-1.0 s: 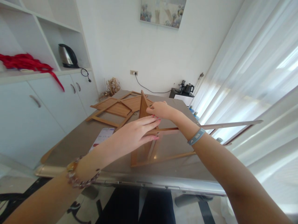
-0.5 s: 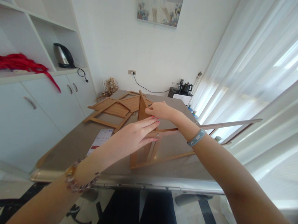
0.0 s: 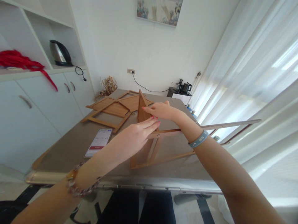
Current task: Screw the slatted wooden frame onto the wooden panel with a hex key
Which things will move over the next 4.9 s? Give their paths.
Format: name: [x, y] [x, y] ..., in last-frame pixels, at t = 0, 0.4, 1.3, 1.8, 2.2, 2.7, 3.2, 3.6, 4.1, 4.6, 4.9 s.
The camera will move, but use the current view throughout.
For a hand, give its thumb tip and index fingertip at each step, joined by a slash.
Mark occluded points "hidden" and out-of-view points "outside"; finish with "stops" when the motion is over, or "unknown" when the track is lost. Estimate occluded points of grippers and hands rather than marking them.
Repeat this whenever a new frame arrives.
metal hex key: hidden hidden [182, 140] [161, 143] [161, 139] [161, 138] [161, 139] [161, 139] [161, 138] [158, 140] [158, 140]
left hand: [144, 132]/[159, 124] [145, 132]/[159, 124] [144, 132]/[160, 124] [145, 132]/[161, 124] [144, 131]/[161, 124] [145, 131]/[160, 123] [147, 131]/[160, 124] [145, 131]/[160, 123] [149, 133]/[161, 124] stops
right hand: [145, 111]/[150, 116] [153, 103]/[152, 109] [189, 138]/[181, 138] [166, 144]/[164, 145] [166, 141]/[163, 143] [165, 141]/[162, 143] [166, 140]/[163, 143] [166, 140]/[163, 144] [164, 139]/[163, 142] [161, 138]/[159, 146] [160, 139]/[161, 141]

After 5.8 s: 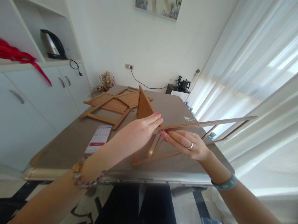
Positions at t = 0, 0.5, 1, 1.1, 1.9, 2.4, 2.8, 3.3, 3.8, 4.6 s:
metal hex key: [162, 139] [157, 140] [155, 133] [160, 128] [164, 133] [161, 136] [164, 135] [164, 134] [155, 139] [168, 131]
left hand: [149, 129]/[162, 120] [152, 128]/[163, 120] [153, 128]/[163, 120] [154, 128]/[163, 120] [150, 129]/[163, 120] [151, 129]/[162, 121] [152, 129]/[162, 122] [153, 127]/[163, 123] [154, 129]/[163, 122] [156, 129]/[162, 122]
right hand: [170, 139]/[161, 142] [162, 138]/[164, 142] [162, 134]/[166, 137] [162, 131]/[168, 137] [168, 133]/[179, 141] [162, 134]/[153, 151] [161, 139]/[161, 141] [166, 145]/[163, 139] [162, 139]/[160, 135] [163, 131]/[174, 136]

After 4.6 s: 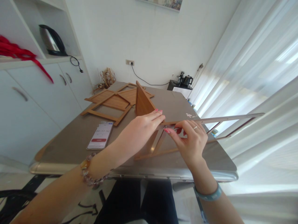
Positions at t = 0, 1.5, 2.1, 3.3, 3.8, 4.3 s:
slatted wooden frame: [205, 121] [205, 120] [205, 120] [214, 117] [204, 119] [204, 119]
right hand: [165, 127]/[176, 132] [165, 132]/[169, 130] [171, 140]/[169, 132] [170, 123]/[179, 112] [168, 130]/[169, 143] [170, 127]/[160, 149]

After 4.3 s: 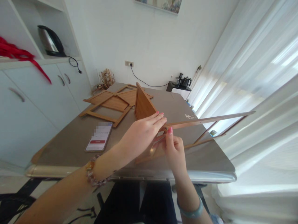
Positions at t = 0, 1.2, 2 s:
metal hex key: [165, 131] [165, 142] [177, 147]
right hand: [169, 129]/[159, 150] [171, 135]/[165, 146] [180, 146]/[176, 141]

